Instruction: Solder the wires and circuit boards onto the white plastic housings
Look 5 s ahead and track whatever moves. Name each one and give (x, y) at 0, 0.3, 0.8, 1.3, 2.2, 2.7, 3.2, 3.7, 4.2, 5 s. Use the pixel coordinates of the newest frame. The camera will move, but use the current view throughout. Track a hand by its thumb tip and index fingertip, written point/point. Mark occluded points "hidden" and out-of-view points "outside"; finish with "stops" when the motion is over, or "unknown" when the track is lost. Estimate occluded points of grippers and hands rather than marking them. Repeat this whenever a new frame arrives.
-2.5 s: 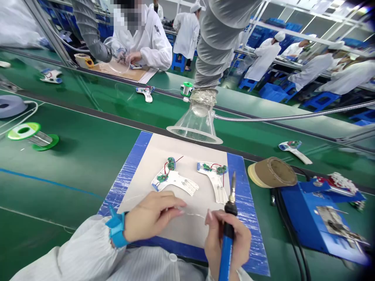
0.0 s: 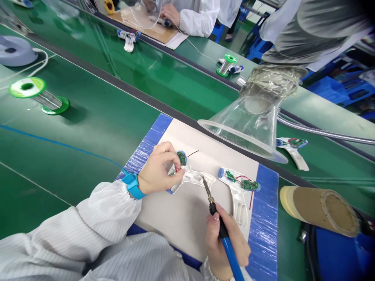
blue soldering iron: (221, 230) (221, 230) (220, 228) (215, 221) (210, 218) (226, 236) (220, 236) (219, 238) (219, 237) (223, 237)
thin solder wire: (191, 171) (193, 170) (193, 169) hidden hidden (199, 156) stops
left hand: (182, 168)/(179, 170) (184, 167)/(181, 169) (186, 167)/(180, 170) (174, 144)/(178, 136) (192, 174)/(191, 179) (193, 175)/(194, 180) (196, 177)/(194, 183) (195, 177)/(193, 182) (195, 177)/(194, 182) (192, 178)/(191, 180)
right hand: (215, 216)/(217, 207) (212, 213)/(215, 203) (210, 211)/(214, 203) (205, 202)/(212, 189) (205, 201)/(208, 186) (213, 215)/(220, 206) (209, 218)/(214, 209) (208, 218)/(212, 209) (208, 219)/(211, 210) (212, 216)/(216, 207)

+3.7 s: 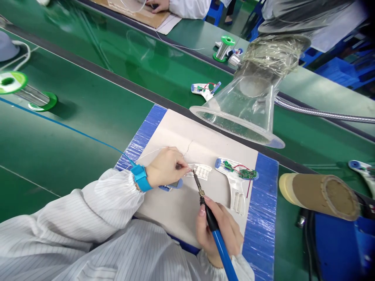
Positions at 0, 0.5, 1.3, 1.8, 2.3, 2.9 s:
white plastic housing with circuit board: (187, 172) (187, 172) (188, 171) (189, 171) (188, 171) (195, 173)
right hand: (203, 208)/(206, 199) (203, 208)/(205, 199) (207, 205)/(211, 197) (204, 203)/(209, 193) (204, 202)/(208, 193) (210, 206)/(216, 198)

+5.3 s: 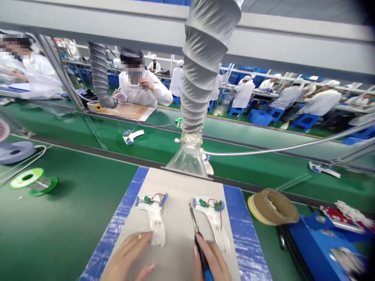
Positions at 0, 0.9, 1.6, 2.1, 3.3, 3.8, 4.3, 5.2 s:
blue soldering iron: (201, 250) (187, 247) outside outside outside (184, 274) (178, 270) outside
white plastic housing with circuit board: (154, 212) (158, 232) (155, 231) (155, 231) (155, 231) (152, 232) (152, 231) (161, 228)
left hand: (148, 264)/(153, 237) (143, 234)/(145, 239) (148, 222)/(146, 230) (150, 223)/(147, 230) (152, 220)/(150, 228) (145, 202)/(154, 192) (150, 215)/(150, 220) (163, 223)/(162, 227)
right hand: (197, 246)/(195, 236) (181, 237)/(179, 219) (183, 275)/(178, 259) (180, 269)/(175, 257) (178, 268)/(173, 253) (177, 259)/(173, 240) (177, 261)/(169, 236) (182, 264)/(182, 246)

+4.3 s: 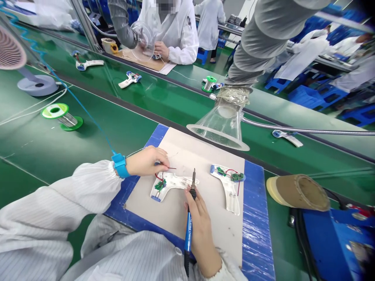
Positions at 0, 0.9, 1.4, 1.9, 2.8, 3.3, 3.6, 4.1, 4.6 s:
blue soldering iron: (190, 215) (206, 227) (203, 229) (202, 229) (205, 228) (204, 229) (204, 227) (207, 228) (203, 225)
left hand: (169, 168)/(169, 173) (179, 178)/(177, 181) (178, 178)/(176, 183) (179, 179)/(177, 183) stops
right hand: (189, 208)/(185, 190) (195, 212)/(200, 200) (191, 215)/(192, 203) (191, 214)/(192, 203) (195, 213)/(195, 202) (193, 213)/(194, 202) (193, 212)/(193, 202) (195, 213)/(196, 202) (192, 210)/(193, 200)

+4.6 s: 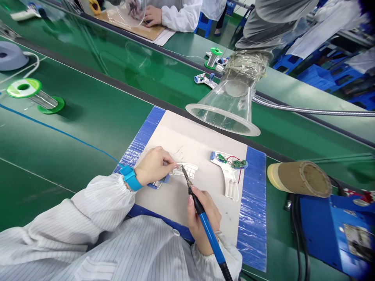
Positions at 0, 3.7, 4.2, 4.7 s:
blue soldering iron: (202, 215) hidden hidden (235, 197)
white plastic housing with circuit board: (228, 169) hidden hidden (192, 167)
white plastic housing with circuit board: (175, 170) (180, 32) stops

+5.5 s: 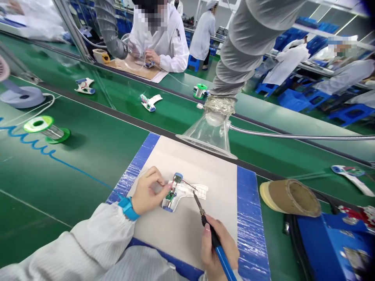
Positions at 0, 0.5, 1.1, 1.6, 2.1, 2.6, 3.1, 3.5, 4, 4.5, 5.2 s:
blue soldering iron: (214, 238) (212, 238) (215, 237) (213, 235) (212, 234) (210, 235) (214, 232) (213, 240) (213, 237) (199, 224) (216, 236)
thin solder wire: (182, 188) (181, 188) (182, 186) (181, 186) (179, 187) (179, 188) (177, 174) (180, 171) (196, 167) stops
left hand: (169, 182)/(163, 188) (170, 182)/(164, 188) (169, 182)/(164, 188) (171, 183)/(165, 187) (172, 183)/(165, 188) (171, 184)/(165, 188) (171, 185)/(167, 182) (174, 182)/(174, 179) (188, 185)/(194, 185) (178, 184)/(176, 189) (188, 187)/(188, 190)
right hand: (207, 226)/(207, 218) (205, 224)/(204, 216) (207, 224)/(207, 216) (206, 221)/(205, 213) (203, 220)/(203, 212) (202, 221)/(201, 213) (205, 217)/(208, 207) (203, 222)/(203, 212) (202, 219)/(204, 207) (199, 215)/(197, 195) (206, 216)/(208, 203)

